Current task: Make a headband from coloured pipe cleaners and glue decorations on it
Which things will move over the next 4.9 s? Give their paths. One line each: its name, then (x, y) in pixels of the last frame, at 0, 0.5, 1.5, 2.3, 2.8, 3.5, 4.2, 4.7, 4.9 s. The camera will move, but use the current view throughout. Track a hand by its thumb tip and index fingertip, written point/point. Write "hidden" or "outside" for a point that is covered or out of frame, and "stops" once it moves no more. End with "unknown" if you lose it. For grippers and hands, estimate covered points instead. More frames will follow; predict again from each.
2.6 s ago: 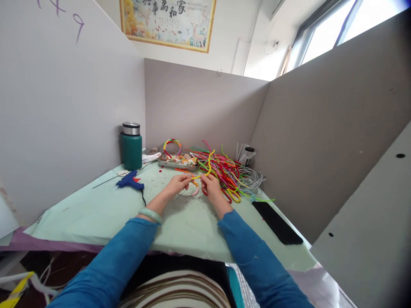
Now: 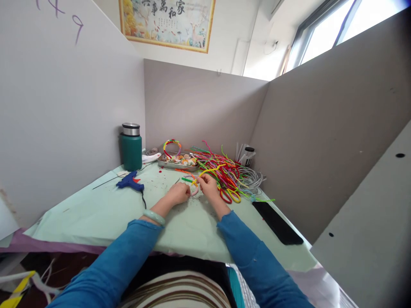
yellow pipe cleaner: (208, 171) (216, 177) (212, 178) (206, 155) (201, 154) (195, 151) (187, 166) (179, 174) (182, 174)
left hand: (189, 195)/(189, 196) (190, 180)/(190, 180) (193, 176)/(191, 179) (194, 184)/(194, 189) (194, 188)/(195, 190) (195, 189)/(195, 191) (196, 188)/(199, 184) (197, 186)/(199, 186) (192, 179)/(194, 178)
right hand: (198, 177)/(200, 181) (198, 176)/(199, 177) (198, 176)/(197, 177) (198, 177)/(201, 182) (197, 179)/(200, 184) (197, 179)/(200, 184) (198, 180)/(199, 186) (198, 177)/(199, 185) (208, 172)/(204, 177)

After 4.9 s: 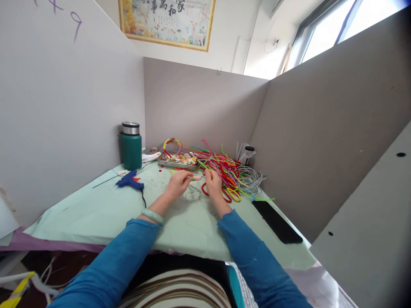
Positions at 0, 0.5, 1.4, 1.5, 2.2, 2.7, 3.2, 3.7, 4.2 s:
partly wrapped headband: (195, 180) (194, 176) (193, 171) (193, 171) (188, 168) (190, 175) stops
yellow pipe cleaner: (182, 173) (190, 178) (187, 176) (187, 177) (188, 176) (190, 176) (190, 180) stops
left hand: (192, 178)/(194, 177) (189, 175)/(190, 175) (186, 168)/(186, 172) unknown
right hand: (208, 171)/(204, 176) (190, 183)/(189, 185) (190, 182)/(187, 187) (188, 183)/(185, 188) (190, 181)/(191, 184) (193, 177)/(190, 181) (193, 178)/(193, 177) stops

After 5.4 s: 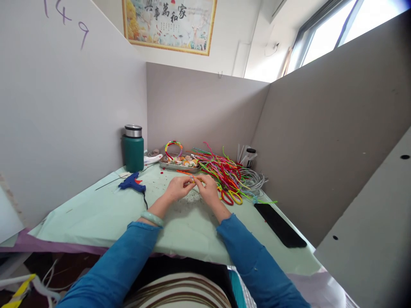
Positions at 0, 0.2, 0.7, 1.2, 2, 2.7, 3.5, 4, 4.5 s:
left hand: (194, 184)/(193, 186) (194, 183)/(194, 186) (194, 186)/(193, 189) (194, 184)/(194, 184) (195, 184)/(194, 187) (195, 183)/(195, 182) (191, 175)/(191, 179) (188, 174)/(188, 175) (191, 182)/(193, 184)
right hand: (196, 179)/(193, 180) (196, 180)/(193, 180) (196, 180)/(194, 183) (198, 177)/(197, 180) (197, 180)/(194, 181) (200, 176)/(201, 173) (188, 187)/(186, 188) (191, 184)/(189, 187) (198, 179)/(195, 179)

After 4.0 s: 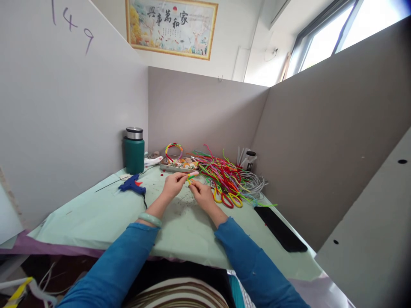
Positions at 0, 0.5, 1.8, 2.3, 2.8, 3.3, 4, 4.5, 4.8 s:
partly wrapped headband: (193, 175) (192, 181) (189, 179) (191, 175) (189, 175) (194, 176) (193, 176) (192, 179) (193, 185)
yellow pipe cleaner: (189, 182) (194, 183) (198, 176) (193, 179) (185, 181) (188, 180) (190, 179) (191, 180) (193, 184)
left hand: (188, 177)/(188, 177) (191, 185)/(193, 186) (183, 173)/(184, 174) (180, 169)/(179, 172) (184, 172)/(182, 178) (186, 173)/(186, 176) (184, 173)/(186, 174) (188, 177)/(189, 177) (192, 183)/(193, 185)
right hand: (191, 186)/(189, 189) (198, 182)/(195, 181) (208, 178)/(204, 177) (205, 180)/(203, 178) (187, 187)/(185, 178) (191, 185)/(188, 188) (195, 181)/(188, 183) (194, 184)/(192, 185) (198, 181)/(194, 181)

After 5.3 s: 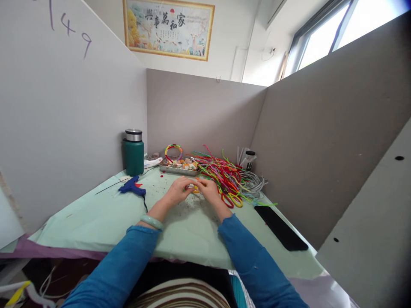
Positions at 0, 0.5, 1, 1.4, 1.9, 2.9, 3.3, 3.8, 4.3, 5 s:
partly wrapped headband: (194, 187) (191, 181) (195, 181) (193, 178) (190, 175) (194, 184) (191, 181) (197, 180) (195, 180) (190, 178)
yellow pipe cleaner: (196, 189) (199, 174) (195, 178) (192, 179) (191, 181) (194, 185) (191, 176) (190, 182) (188, 182) (193, 182)
left hand: (195, 189)/(197, 186) (187, 179)/(188, 179) (189, 180)/(189, 184) (188, 179)/(190, 181) (188, 181)/(190, 183) (191, 184)/(192, 183) (185, 177)/(185, 178) (189, 179)/(191, 182) (187, 178)/(188, 178) (190, 184)/(192, 186)
right hand: (196, 183)/(195, 187) (192, 186)/(187, 186) (188, 188)/(188, 192) (192, 185)/(189, 188) (194, 184)/(191, 184) (199, 180)/(198, 178) (191, 186)/(187, 186) (187, 191)/(184, 189) (188, 189)/(188, 196) (198, 181)/(194, 181)

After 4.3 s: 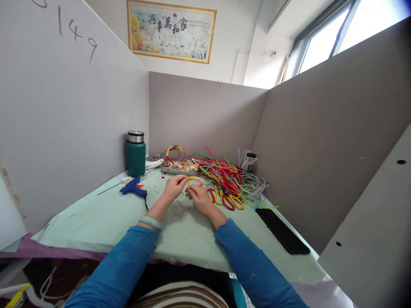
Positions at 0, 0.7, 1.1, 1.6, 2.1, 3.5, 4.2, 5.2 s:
yellow pipe cleaner: (189, 183) (194, 184) (196, 190) (196, 174) (194, 178) (198, 190) (202, 175) (192, 177)
left hand: (188, 179)/(189, 179) (191, 186)/(193, 188) (193, 189)/(195, 189) (189, 181)/(190, 181) (190, 180)/(191, 183) (194, 187)/(196, 184) (187, 177)/(187, 179) (188, 177)/(189, 178)
right hand: (189, 190)/(189, 198) (199, 183)/(195, 183) (199, 185)/(197, 188) (200, 181)/(199, 177) (188, 192)/(187, 190) (197, 184)/(197, 185) (197, 184)/(193, 185) (191, 188)/(189, 191)

